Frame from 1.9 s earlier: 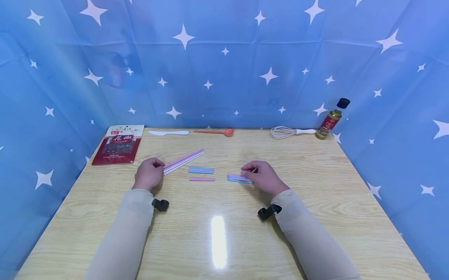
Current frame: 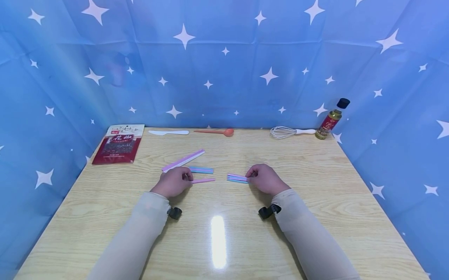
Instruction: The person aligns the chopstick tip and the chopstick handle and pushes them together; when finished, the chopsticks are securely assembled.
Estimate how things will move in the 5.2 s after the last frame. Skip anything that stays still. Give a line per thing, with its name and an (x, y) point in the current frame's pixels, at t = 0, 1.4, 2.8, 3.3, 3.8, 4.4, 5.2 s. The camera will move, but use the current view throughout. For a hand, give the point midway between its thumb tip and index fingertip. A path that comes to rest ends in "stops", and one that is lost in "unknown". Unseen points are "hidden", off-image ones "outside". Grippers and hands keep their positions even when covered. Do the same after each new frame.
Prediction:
pink chopstick handle: (202, 181) (202, 173) (203, 170) (203, 169) (180, 157) (171, 158) (173, 162)
pink chopstick tip: (239, 176) (227, 171) (229, 170) (228, 170) (205, 152) (193, 152) (194, 153)
left hand: (197, 182) (202, 174) (203, 171) (202, 169) (179, 159) (166, 161) (170, 161)
right hand: (253, 179) (247, 174) (246, 172) (244, 171) (247, 166) (247, 167) (249, 172)

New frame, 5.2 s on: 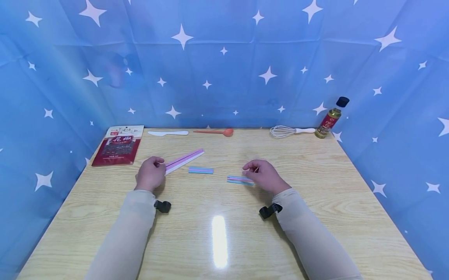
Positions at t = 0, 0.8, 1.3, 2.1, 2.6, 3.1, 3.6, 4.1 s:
pink chopstick tip: (239, 180) (239, 180) (238, 179) (239, 182) (236, 173) (229, 173) (229, 173) (226, 166)
left hand: (169, 162) (197, 173) (195, 177) (193, 178) (201, 175) (203, 174) (206, 174) (195, 167)
right hand: (249, 172) (250, 181) (250, 183) (252, 184) (246, 175) (244, 174) (244, 173) (245, 167)

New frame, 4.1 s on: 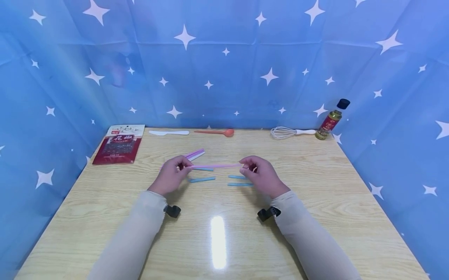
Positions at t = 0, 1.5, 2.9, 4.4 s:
pink chopstick handle: (201, 166) (174, 160) stops
pink chopstick tip: (227, 166) (193, 151) stops
blue chopstick tip: (240, 184) (240, 184) (235, 176) (231, 172)
left hand: (196, 167) (173, 161) (201, 179) (205, 175)
right hand: (246, 167) (247, 177) (246, 178) (245, 173)

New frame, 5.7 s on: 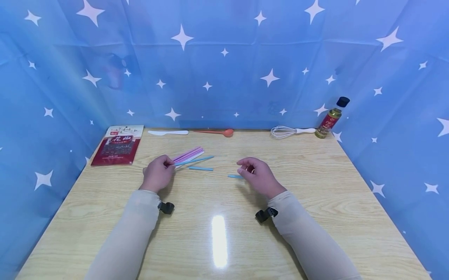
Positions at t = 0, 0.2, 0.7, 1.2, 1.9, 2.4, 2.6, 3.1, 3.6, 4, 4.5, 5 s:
blue chopstick handle: (201, 169) (201, 169) (201, 169) (201, 169) (202, 169) (202, 177) (203, 176) (208, 172) stops
left hand: (178, 166) (176, 169) (173, 174) (175, 171) (202, 170) (199, 179) (199, 179) (204, 175) (203, 173) stops
right hand: (243, 167) (244, 167) (251, 168) (251, 174) (250, 178) (252, 183) (253, 182) (246, 174) stops

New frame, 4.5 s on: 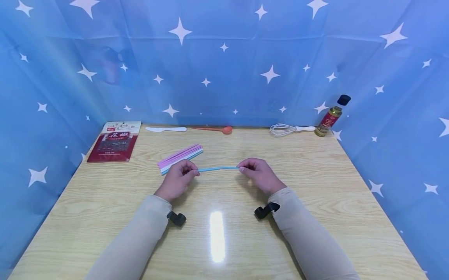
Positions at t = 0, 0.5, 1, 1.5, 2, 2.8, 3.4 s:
blue chopstick handle: (208, 169) (209, 169) (207, 171) (207, 172) (206, 171) (180, 170) (178, 167)
blue chopstick tip: (232, 168) (232, 169) (230, 172) (232, 171) (232, 171) (202, 162) (196, 157)
left hand: (201, 171) (201, 170) (202, 171) (204, 172) (204, 172) (179, 172) (173, 173)

